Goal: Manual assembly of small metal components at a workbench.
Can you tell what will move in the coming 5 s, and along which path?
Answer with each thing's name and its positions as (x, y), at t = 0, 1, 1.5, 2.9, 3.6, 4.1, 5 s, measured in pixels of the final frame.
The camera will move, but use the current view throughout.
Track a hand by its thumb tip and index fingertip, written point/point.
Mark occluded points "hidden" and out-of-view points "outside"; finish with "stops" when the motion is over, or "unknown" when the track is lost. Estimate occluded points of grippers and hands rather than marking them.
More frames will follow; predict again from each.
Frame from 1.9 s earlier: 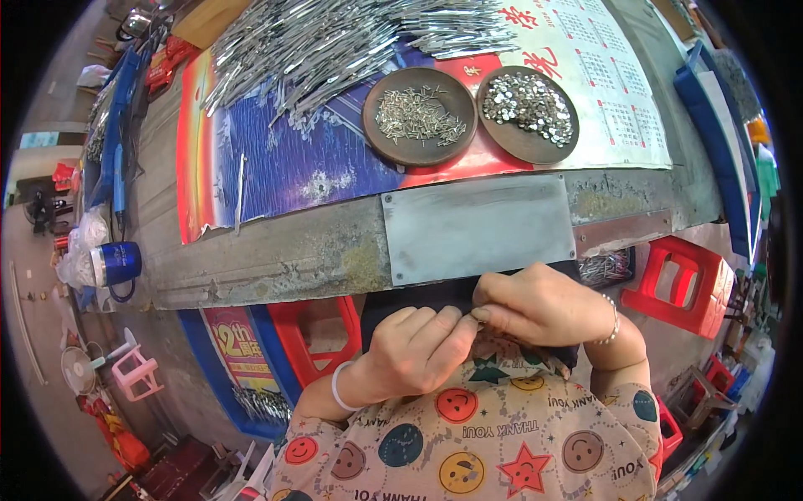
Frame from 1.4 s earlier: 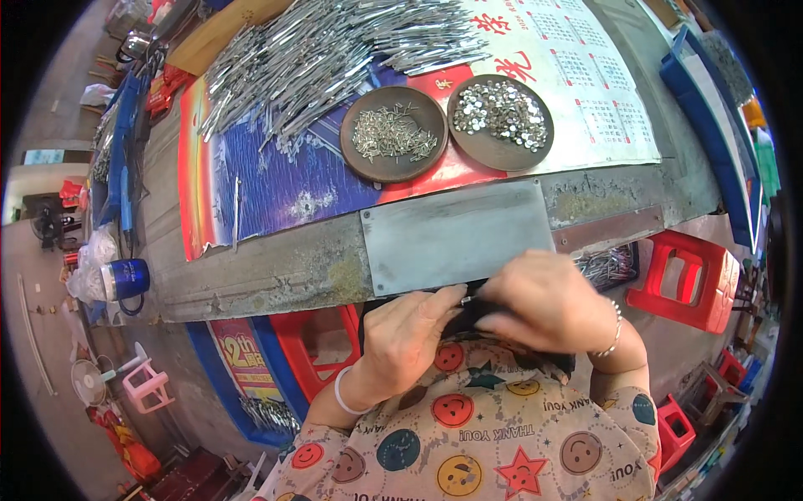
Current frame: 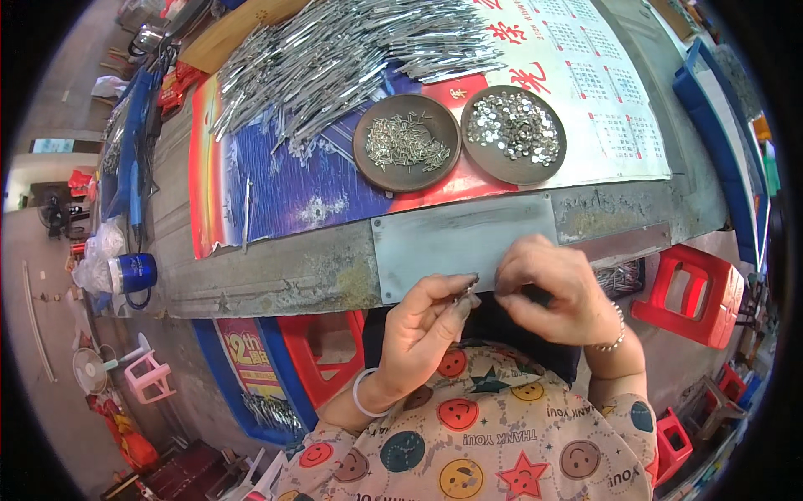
slim metal tweezer-like strip: (464, 293) (496, 303) (496, 323) (539, 345) (500, 317) (492, 311) (516, 218)
left hand: (459, 309)/(469, 279) (485, 328)/(496, 298) (488, 337)/(495, 323) (521, 355)/(537, 335) (495, 338)/(498, 316) (480, 329)/(485, 309) (488, 229)/(508, 215)
right hand: (512, 290)/(516, 281) (497, 314)/(510, 305) (501, 332)/(509, 315) (622, 244)/(607, 243) (507, 322)/(579, 261) (550, 284)/(588, 238) (445, 345)/(461, 330)

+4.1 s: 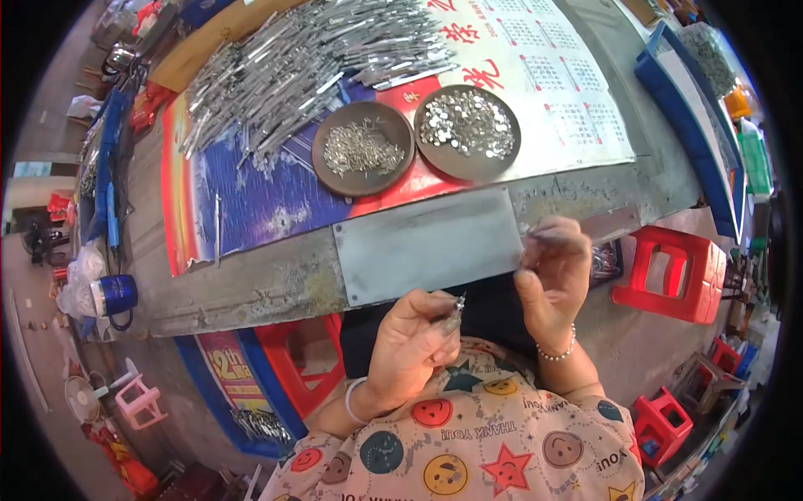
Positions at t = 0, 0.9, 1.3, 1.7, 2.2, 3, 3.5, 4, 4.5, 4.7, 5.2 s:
slim metal tweezer-like strip: (457, 306) (475, 212) (409, 223) (488, 212) (421, 248) (449, 320) (449, 321) (448, 313) (443, 321) (445, 319) (448, 325)
left hand: (446, 324)/(448, 304) (447, 226)/(467, 211) (382, 240)/(407, 221) (457, 232)/(476, 214) (413, 259)/(438, 236) (443, 343)/(443, 313) (444, 343)/(441, 315) (442, 340)/(438, 313) (443, 344)/(441, 322) (437, 342)/(434, 318) (441, 347)/(436, 323)
right hand: (511, 273)/(548, 225) (418, 344)/(433, 328) (419, 325)/(417, 305) (418, 311)/(404, 290) (426, 347)/(432, 330) (449, 324)/(454, 314) (437, 320)/(454, 318) (439, 317)/(461, 308) (457, 308)/(454, 301) (437, 327)/(448, 317) (435, 328)/(450, 322)

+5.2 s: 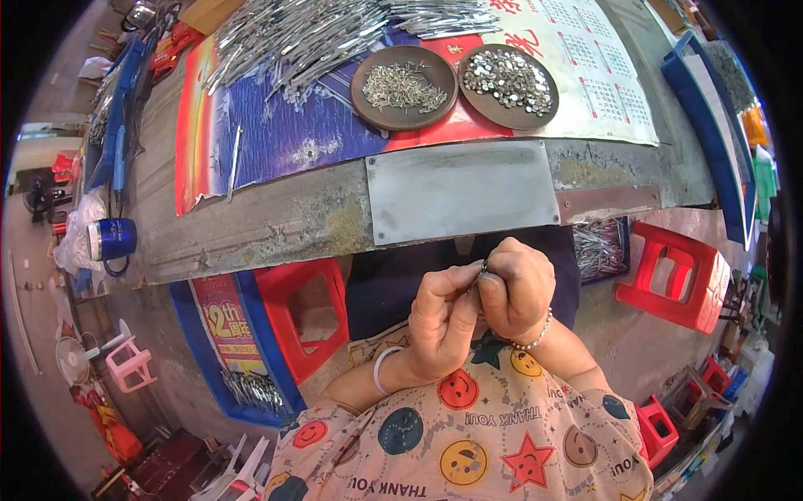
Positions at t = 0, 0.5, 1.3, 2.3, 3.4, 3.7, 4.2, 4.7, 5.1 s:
slim metal tweezer-like strip: (482, 272) (469, 274) (480, 270) (483, 263) (213, 164) (232, 147) (231, 162) stops
left hand: (471, 298)/(469, 269) (463, 292)/(461, 268) (479, 292)/(476, 259) (473, 290)/(469, 250) (221, 170)/(216, 162) (248, 154)/(230, 135) (225, 89)/(219, 81) (246, 52)/(238, 50) (245, 54)/(238, 51)
right hand: (468, 274)/(485, 268) (473, 275)/(482, 263) (487, 256)/(491, 263) (501, 250)/(491, 256) (485, 212)/(478, 215) (468, 218)/(467, 218) (454, 241)/(454, 230) (441, 241)/(444, 229) (438, 239)/(442, 227)

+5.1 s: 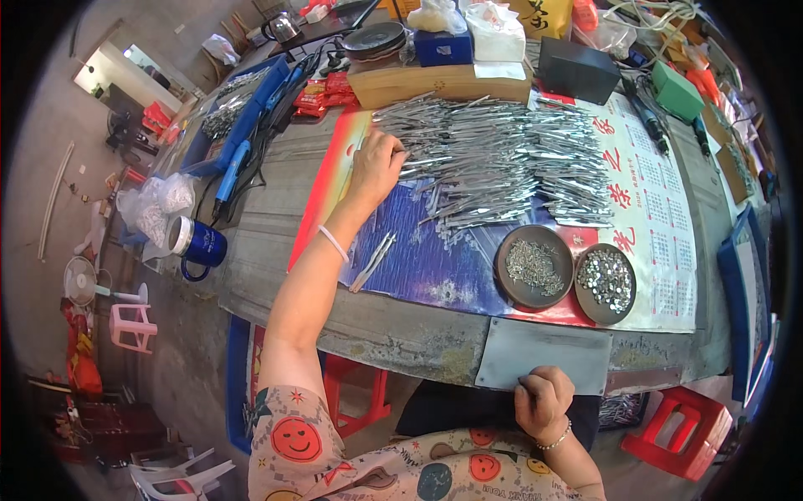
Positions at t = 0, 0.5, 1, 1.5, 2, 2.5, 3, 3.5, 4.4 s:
slim metal tweezer-like strip: (406, 158) (373, 173) (487, 402) (479, 426) (494, 423) (495, 420) (516, 431) (536, 444) (509, 437)
left hand: (402, 154)/(396, 147) (370, 182)/(374, 182) (486, 407)/(486, 400) (475, 432)/(482, 425) (488, 432)/(498, 422) (492, 427)/(503, 419) (508, 436)/(521, 427) (520, 447)/(527, 441) (491, 442)/(503, 436)
right hand: (517, 387)/(525, 381) (519, 384)/(527, 380) (555, 334)/(563, 323) (544, 259)/(547, 253) (552, 258)/(552, 242) (543, 256)/(545, 253) (542, 274)/(548, 270) (529, 419)/(536, 422) (512, 429)/(516, 432)

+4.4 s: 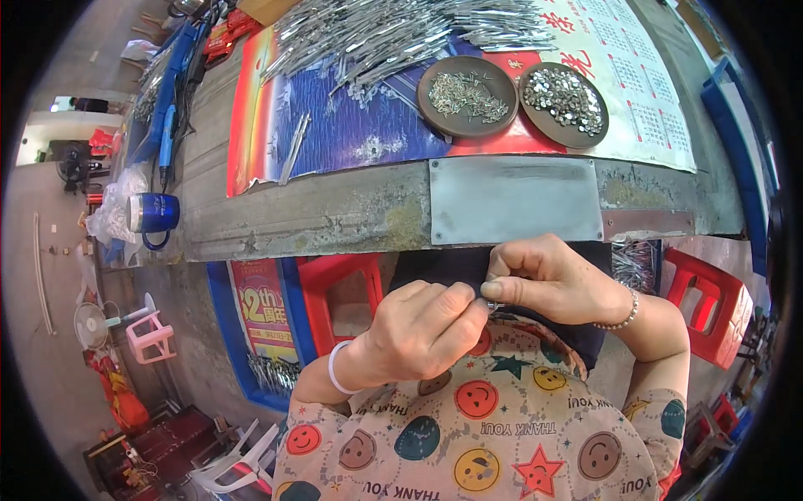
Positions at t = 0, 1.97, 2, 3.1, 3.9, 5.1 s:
slim metal tweezer-like strip: (488, 304) (501, 258) (502, 255) (540, 257) (529, 252) (527, 255)
left hand: (467, 315)/(476, 302) (497, 277)/(507, 252) (497, 273)/(508, 247) (525, 288)/(542, 258) (519, 278)/(528, 243) (516, 280)/(526, 244)
right hand: (487, 291)/(498, 297) (567, 211)/(575, 200) (560, 232)/(568, 221) (534, 272)/(549, 261) (528, 263)/(542, 252) (535, 268)/(544, 256)

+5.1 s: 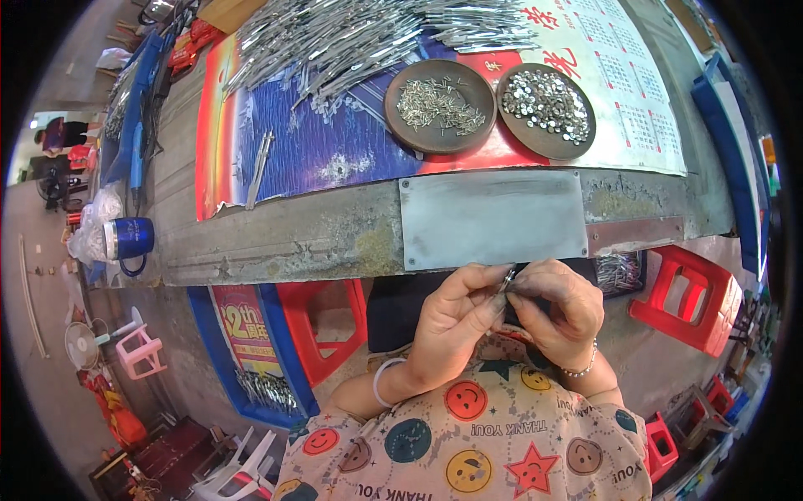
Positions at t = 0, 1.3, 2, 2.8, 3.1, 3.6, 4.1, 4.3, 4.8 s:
slim metal tweezer-like strip: (507, 281) (526, 322) (535, 330) (516, 318) (498, 296) (520, 234) (544, 192) (541, 194) (484, 195)
left hand: (495, 306)/(506, 269) (510, 339)/(525, 327) (517, 343)/(537, 326) (500, 338)/(503, 317) (482, 314)/(494, 293) (505, 249)/(521, 230) (520, 201)/(538, 192) (516, 207)/(534, 193) (460, 204)/(487, 194)
right hand: (515, 293)/(524, 284) (518, 328)/(532, 316) (586, 262)/(593, 250) (501, 327)/(567, 246) (532, 298)/(547, 287) (460, 306)/(469, 295) (460, 304)/(458, 276) stops

